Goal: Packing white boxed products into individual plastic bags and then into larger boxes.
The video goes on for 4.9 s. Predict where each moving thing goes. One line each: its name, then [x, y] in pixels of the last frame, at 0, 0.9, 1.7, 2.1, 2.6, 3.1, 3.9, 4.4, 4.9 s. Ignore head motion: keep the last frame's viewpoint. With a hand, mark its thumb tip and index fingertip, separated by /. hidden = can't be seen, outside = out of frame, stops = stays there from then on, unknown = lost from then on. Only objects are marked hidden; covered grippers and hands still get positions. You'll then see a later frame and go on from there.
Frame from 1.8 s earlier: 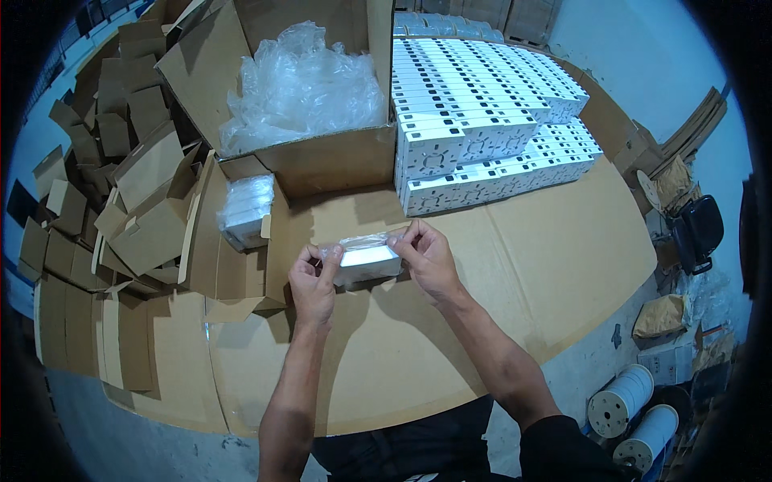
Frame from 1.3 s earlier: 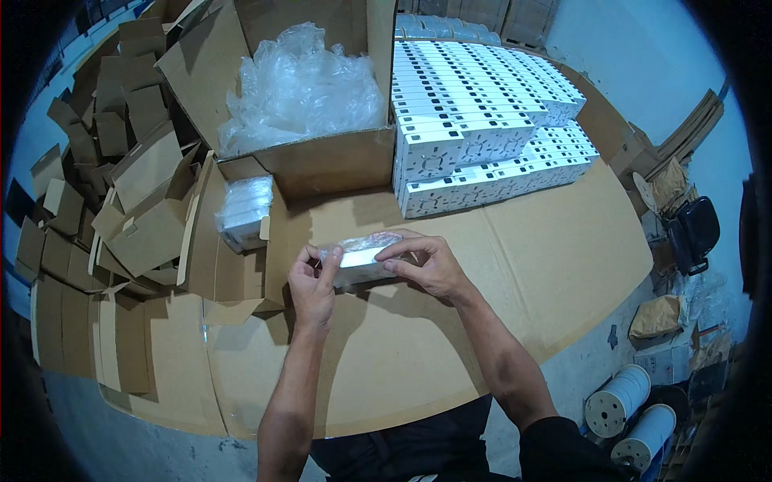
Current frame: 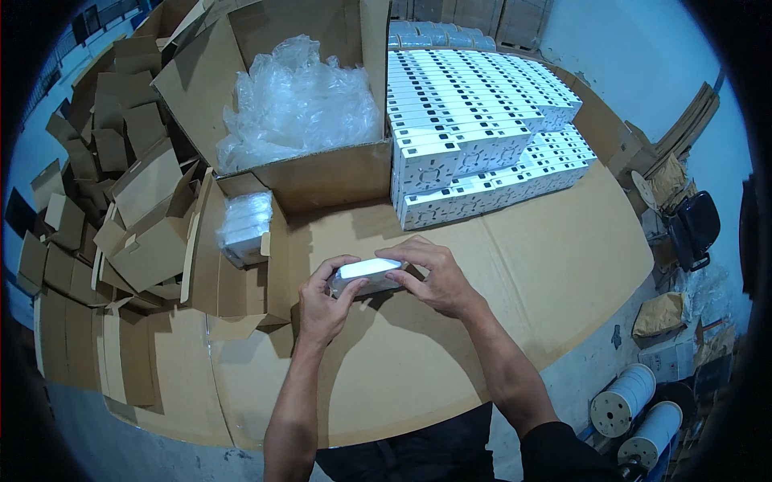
white boxed product in a clear plastic bag: [368, 276] [239, 219] [244, 244] [243, 246] [239, 248] [241, 254] stops
left hand: [364, 280]/[356, 261] [367, 342]/[349, 308] [365, 340]/[347, 307] [366, 339]/[347, 307] [360, 340]/[346, 316] [352, 341]/[340, 307] [354, 297]/[349, 266] [362, 294]/[351, 265] [361, 292]/[354, 265]
right hand: [394, 275]/[385, 255] [279, 227]/[277, 211] [277, 239]/[275, 223] [269, 235]/[256, 225] [254, 246]/[256, 239] [350, 272]/[341, 231] [564, 128]/[565, 111] [561, 128]/[560, 104] [570, 131]/[569, 118]

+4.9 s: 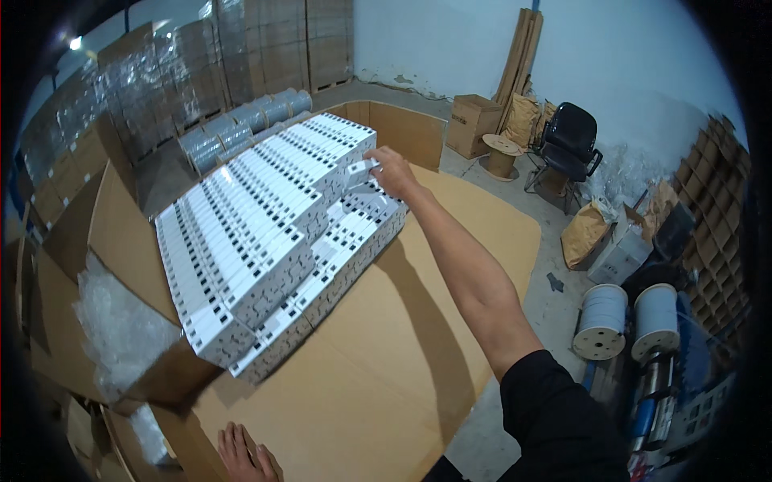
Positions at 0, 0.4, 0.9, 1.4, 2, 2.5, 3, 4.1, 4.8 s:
white boxed product with a red logo: [362, 172] [343, 267] [235, 430] [235, 421] [236, 424] [230, 431] stops
clear plastic bag: hidden hidden hidden hidden hidden hidden hidden [53, 292] [281, 458]
left hand: [259, 446]/[240, 428] [248, 436]/[236, 419] [211, 436]/[224, 423] [236, 435]/[212, 418] [240, 437]/[223, 423] [220, 443]/[201, 426] [105, 289]/[99, 288] [51, 293]/[50, 291] [252, 452]/[252, 447]
right hand: [374, 172]/[367, 159] [358, 267]/[351, 249] [255, 425]/[244, 413] [264, 416]/[250, 394] [267, 416]/[252, 395] [292, 425]/[273, 400] [302, 431]/[283, 403] [298, 426]/[284, 403] [285, 437]/[284, 439]

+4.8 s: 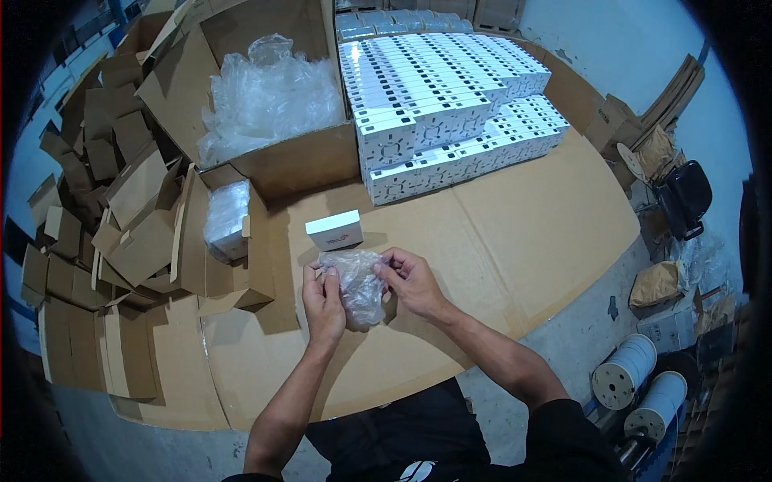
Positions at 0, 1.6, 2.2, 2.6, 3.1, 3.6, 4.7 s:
clear plastic bag: [356, 286] [369, 298] [360, 295] [359, 287] [338, 285] [342, 297] [357, 288]
left hand: [332, 267]/[333, 263] [330, 270]/[338, 281] [316, 268]/[327, 279] [314, 268]/[326, 281] [304, 263]/[303, 261] [310, 263]/[311, 266] [355, 285]/[341, 267]
right hand: [375, 265]/[370, 269] [387, 258]/[385, 267] [385, 258]/[382, 270] [395, 250]/[387, 259] [372, 290]/[375, 289] [387, 305]/[404, 303] [385, 252]/[388, 264]

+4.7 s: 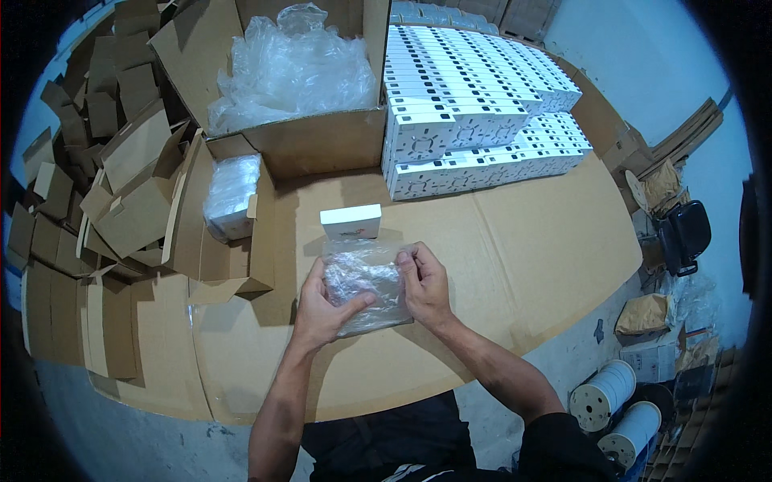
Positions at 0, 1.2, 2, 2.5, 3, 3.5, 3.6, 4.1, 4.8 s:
white boxed product with a red logo: [351, 222] [351, 222] [351, 222] [351, 222] [351, 222] [351, 220] [350, 220] [375, 188] [358, 221]
clear plastic bag: [365, 287] [364, 279] [363, 283] [362, 277] [364, 267] [355, 262] [355, 264] [352, 275] [350, 272]
left hand: [365, 284]/[351, 262] [370, 291]/[354, 262] [382, 309]/[359, 267] [383, 307]/[354, 262] [375, 301]/[345, 260] [366, 295]/[332, 252] [367, 297]/[333, 252] [359, 311]/[334, 258] [357, 301]/[328, 255]
right hand: [400, 253]/[400, 264] [384, 272]/[379, 242] [362, 293]/[348, 273] [373, 297]/[361, 279] [377, 217]/[368, 207] [378, 232]/[373, 201] [377, 232]/[373, 201] [400, 209]/[418, 190] [391, 218]/[399, 207]

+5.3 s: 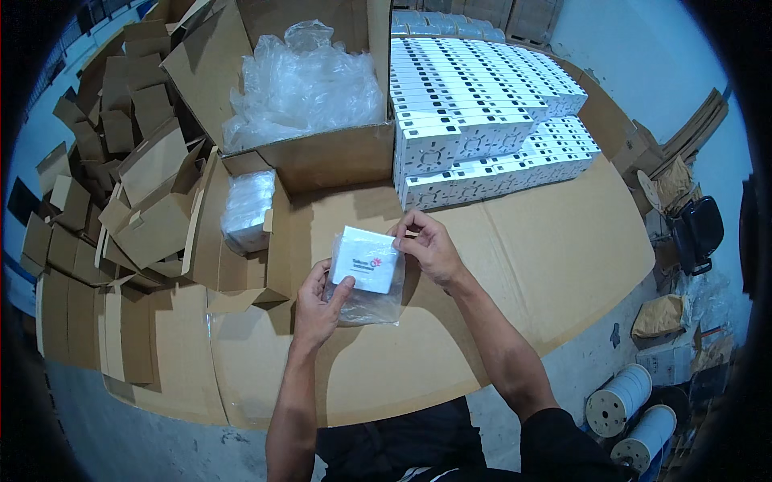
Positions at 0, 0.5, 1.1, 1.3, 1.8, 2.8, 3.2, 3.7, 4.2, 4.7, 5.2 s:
clear plastic bag: [365, 281] [364, 270] [364, 261] [361, 250] [363, 244] [367, 250] [367, 248] [364, 250] [370, 249] stops
left hand: [355, 281]/[345, 264] [346, 266]/[339, 253] [324, 242]/[338, 240] [322, 235]/[335, 228] [323, 238]/[333, 225] [343, 243]/[334, 250] [341, 240]/[331, 251] [332, 240]/[317, 248] [358, 262]/[359, 248] [359, 255]/[352, 236] [361, 267]/[344, 246]
right hand: [394, 242]/[399, 236] [386, 239]/[379, 233] [389, 229]/[376, 232] [391, 227]/[376, 231] [392, 228]/[379, 217] [386, 240]/[392, 244] [395, 235]/[394, 217] [383, 250]/[377, 233] [384, 249]/[379, 233] [386, 247]/[380, 231] [395, 248]/[392, 231]

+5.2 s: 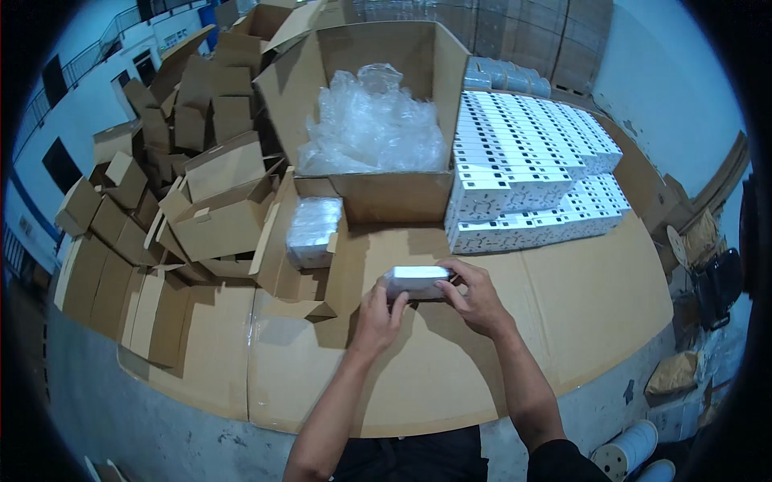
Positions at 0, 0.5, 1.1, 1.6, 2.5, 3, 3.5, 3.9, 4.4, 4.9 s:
white boxed product with a red logo: [419, 283] [401, 276] [312, 240] [313, 246] [306, 252] [308, 257] [308, 259] [308, 259] [308, 259] hidden
clear plastic bag: [419, 284] [399, 278] [309, 240] [311, 246] [306, 252] [308, 257] [308, 259] [308, 259] [308, 259] hidden
left hand: [407, 296]/[393, 275] [408, 352]/[384, 316] [410, 353]/[386, 316] [409, 352]/[386, 316] [409, 352]/[384, 315] [408, 353]/[383, 316] [404, 347]/[380, 309] [398, 307]/[388, 278] [391, 266]/[389, 248] [409, 254]/[400, 239]
right hand: [440, 283]/[440, 268] [435, 272]/[436, 265] [345, 245]/[336, 233] [346, 245]/[342, 228] [329, 250]/[326, 234] [326, 254]/[322, 241] [359, 285]/[357, 236] [514, 250]/[512, 245] [590, 183]/[592, 165] [594, 172]/[598, 150]

